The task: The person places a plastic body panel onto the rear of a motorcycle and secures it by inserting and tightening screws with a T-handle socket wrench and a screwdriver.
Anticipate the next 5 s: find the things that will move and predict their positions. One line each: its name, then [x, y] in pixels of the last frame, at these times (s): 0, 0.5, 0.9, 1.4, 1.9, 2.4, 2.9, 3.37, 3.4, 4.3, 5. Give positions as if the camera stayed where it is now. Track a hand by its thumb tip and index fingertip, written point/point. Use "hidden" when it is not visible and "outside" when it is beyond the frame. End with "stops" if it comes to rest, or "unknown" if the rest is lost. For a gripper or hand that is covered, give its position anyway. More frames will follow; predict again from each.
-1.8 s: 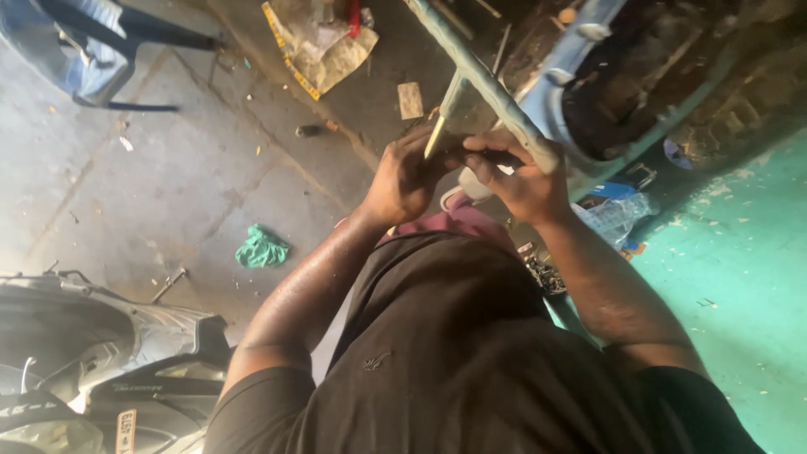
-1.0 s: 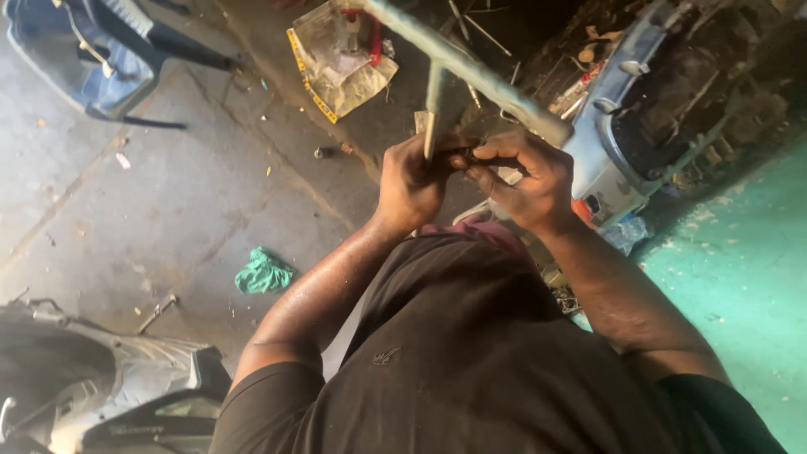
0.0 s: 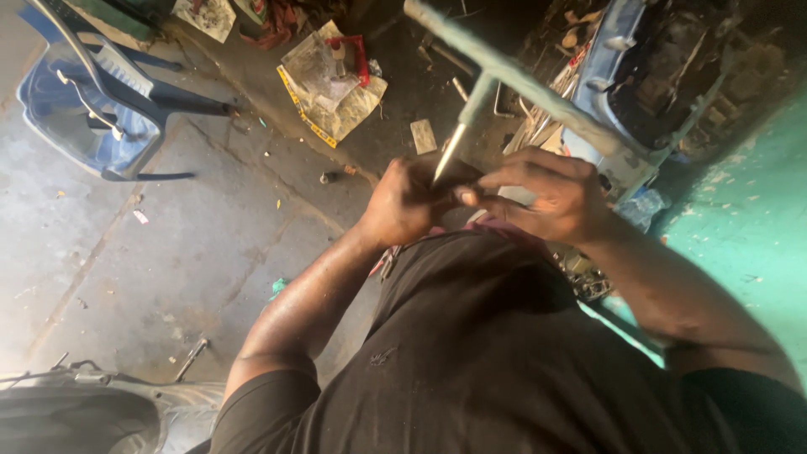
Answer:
T-handle socket wrench: [463, 126] [462, 122] [494, 122] [620, 147] [640, 156] [629, 149] [593, 132] [606, 119] [606, 118] [640, 102] [625, 90]
small metal screw: hidden hidden hidden hidden hidden hidden [589, 175] [609, 151] [611, 150] [660, 144] [671, 144]
left hand: [477, 195]/[476, 174] [484, 181]/[483, 164] [518, 182]/[519, 169] [614, 198]/[623, 185] [629, 202]/[638, 182] [624, 196]/[620, 180] [579, 167]/[581, 166] [610, 158]/[599, 151] [611, 158]/[600, 151] [665, 153]/[649, 140] [654, 132]/[635, 135]
right hand: [474, 209]/[482, 182] [482, 188]/[491, 165] [518, 194]/[534, 169] [608, 207]/[628, 186] [634, 205]/[646, 182] [620, 207]/[628, 187] [594, 182]/[607, 169] [605, 173]/[617, 158] [610, 173]/[622, 158] [674, 151]/[671, 144] [679, 163]/[702, 146]

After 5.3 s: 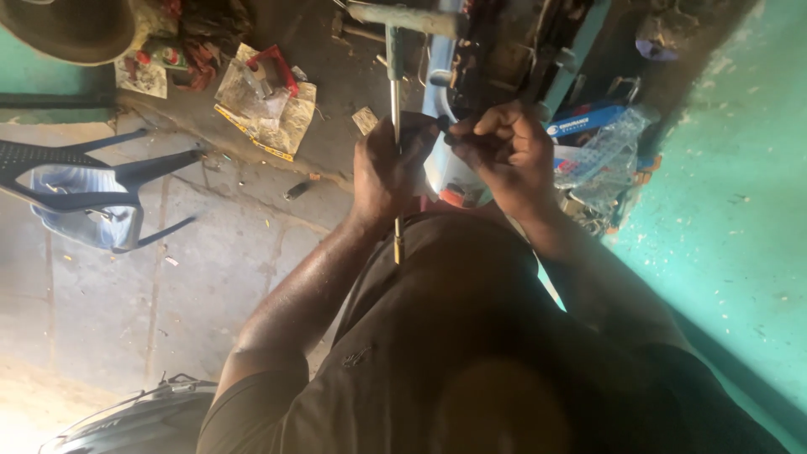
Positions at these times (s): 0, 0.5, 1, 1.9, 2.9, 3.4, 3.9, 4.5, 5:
T-handle socket wrench: [395, 91] [376, 128] [399, 153] [408, 107] [414, 70] [417, 103] [427, 95] [433, 100] [435, 98]
small metal screw: [449, 130] [461, 167] [456, 136] hidden hidden hidden hidden hidden hidden
left hand: [434, 132]/[427, 129] [392, 149]/[392, 147] [422, 104]/[416, 107] [434, 110]/[428, 111] [443, 48]/[435, 58] [449, 86]/[418, 78] [454, 102]/[433, 95] stops
right hand: [462, 148]/[484, 126] [462, 173]/[466, 155] [455, 145]/[462, 132] [455, 136]/[458, 126] [457, 128]/[461, 114] [465, 122]/[468, 111] [464, 119]/[465, 108] stops

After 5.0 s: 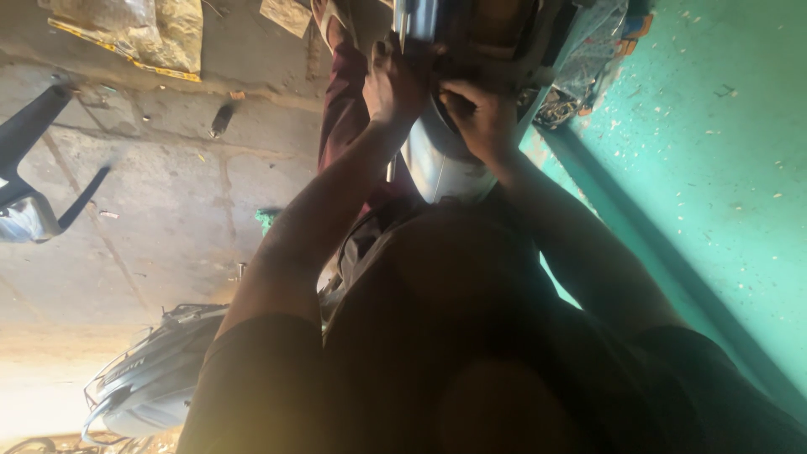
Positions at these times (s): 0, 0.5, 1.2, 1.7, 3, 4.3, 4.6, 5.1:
T-handle socket wrench: [402, 40] [404, 37] [394, 40] [387, 34] [385, 50] [387, 69] stops
left hand: [437, 53]/[398, 36] [439, 51]/[395, 39] [440, 62]/[425, 41] [443, 55]/[427, 41] [427, 53]/[414, 43] [427, 79]/[413, 75] stops
right hand: [444, 95]/[444, 81] [449, 97]/[447, 80] [450, 94]/[447, 82] [451, 95]/[450, 83] [458, 96]/[455, 75] [446, 102]/[451, 87] [443, 102]/[453, 92] [445, 97]/[459, 97]

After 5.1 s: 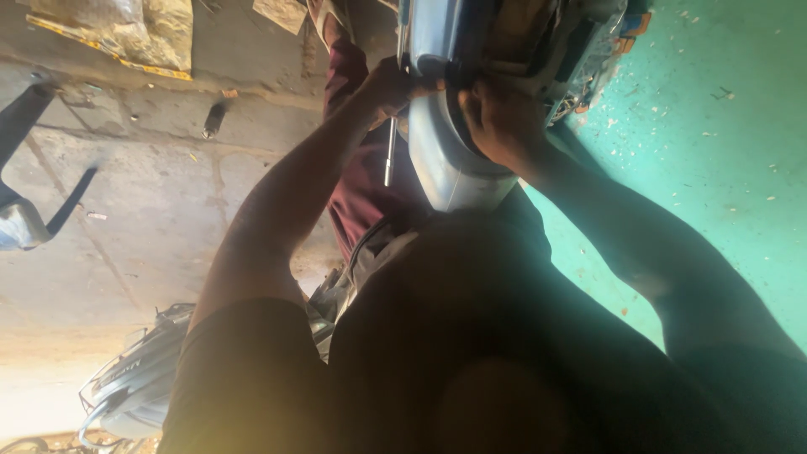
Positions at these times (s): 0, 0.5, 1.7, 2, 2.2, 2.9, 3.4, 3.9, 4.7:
T-handle socket wrench: [400, 71] [399, 66] [399, 69] [394, 62] [389, 59] [370, 66] [563, 142] [687, 142] [628, 100]
left hand: [443, 85]/[428, 76] [442, 88]/[430, 77] [438, 92]/[425, 90] [435, 87]/[422, 83] [428, 79]/[409, 67] [392, 45]/[388, 42] [512, 124]/[510, 102] outside outside
right hand: [459, 103]/[473, 103] [455, 105]/[470, 105] [455, 115]/[465, 111] [453, 110]/[468, 109] [497, 123]/[513, 116] [589, 130]/[594, 125] [604, 181]/[615, 136] [755, 165]/[750, 172] [732, 119]/[690, 110]

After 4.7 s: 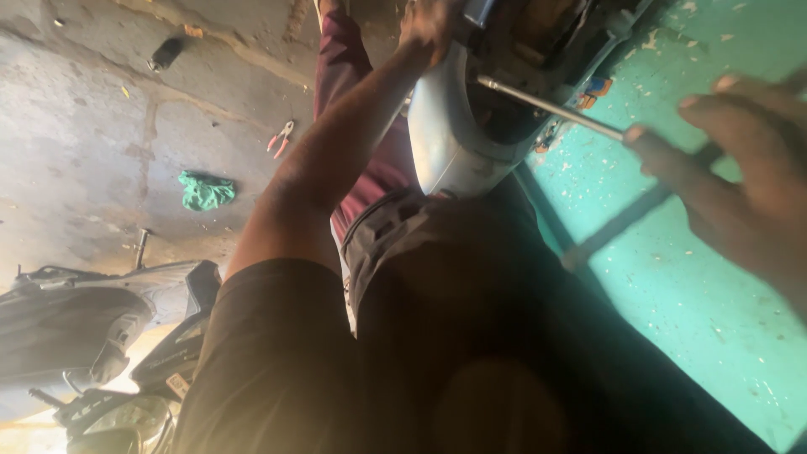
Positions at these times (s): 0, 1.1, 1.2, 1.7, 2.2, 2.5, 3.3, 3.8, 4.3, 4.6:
T-handle socket wrench: [605, 130] [602, 116] [604, 113] [599, 126] [626, 115] [612, 112] [606, 121] [591, 96] [604, 118] [594, 99]
left hand: [457, 10]/outside [450, 13]/outside [447, 15]/outside outside/[450, 9] outside/[448, 5] outside/[452, 5] outside/[456, 14] outside [488, 1]/outside [488, 9]/outside
right hand: [682, 166]/[658, 146] [643, 133]/[658, 122] [647, 131]/[683, 93] [677, 138]/[647, 119] [677, 127]/[698, 133] [669, 142]/[652, 94] [641, 147]/[639, 128] [646, 136]/[644, 93] [668, 151]/[640, 131] [679, 122]/[632, 104]

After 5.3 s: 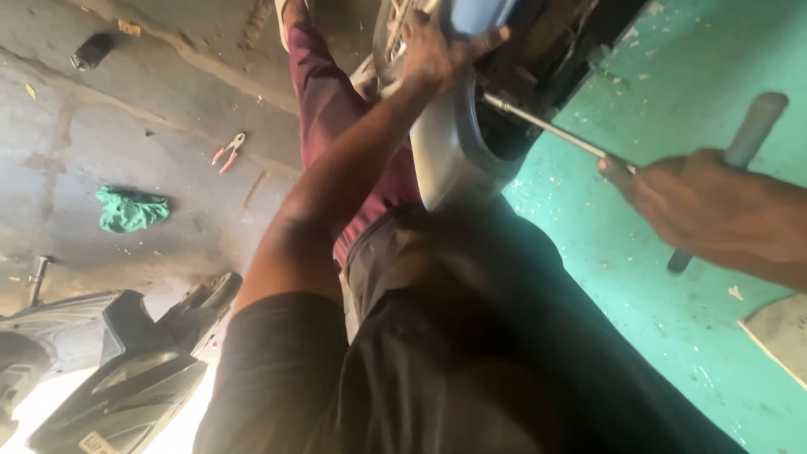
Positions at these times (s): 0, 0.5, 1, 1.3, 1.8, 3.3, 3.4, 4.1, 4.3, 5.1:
T-handle socket wrench: [593, 150] [613, 140] [617, 138] [600, 146] [682, 152] [648, 217] [646, 218] [657, 199] [655, 224] [654, 214]
left hand: [503, 41]/outside [506, 40]/outside [503, 41]/outside [497, 40]/outside [438, 39]/outside [476, 157]/[480, 147] [474, 157]/[479, 147] [503, 116]/[510, 100] [533, 132]/[543, 126] [499, 132]/[513, 119]
right hand: [693, 172]/[650, 145] [657, 169]/[653, 141] [635, 166]/[633, 146] [619, 170]/[620, 158] [693, 187]/[684, 178] [659, 238]/[660, 233] [657, 239]/[660, 235] [639, 231]/[661, 225] [632, 246]/[644, 229] [647, 236]/[649, 234]

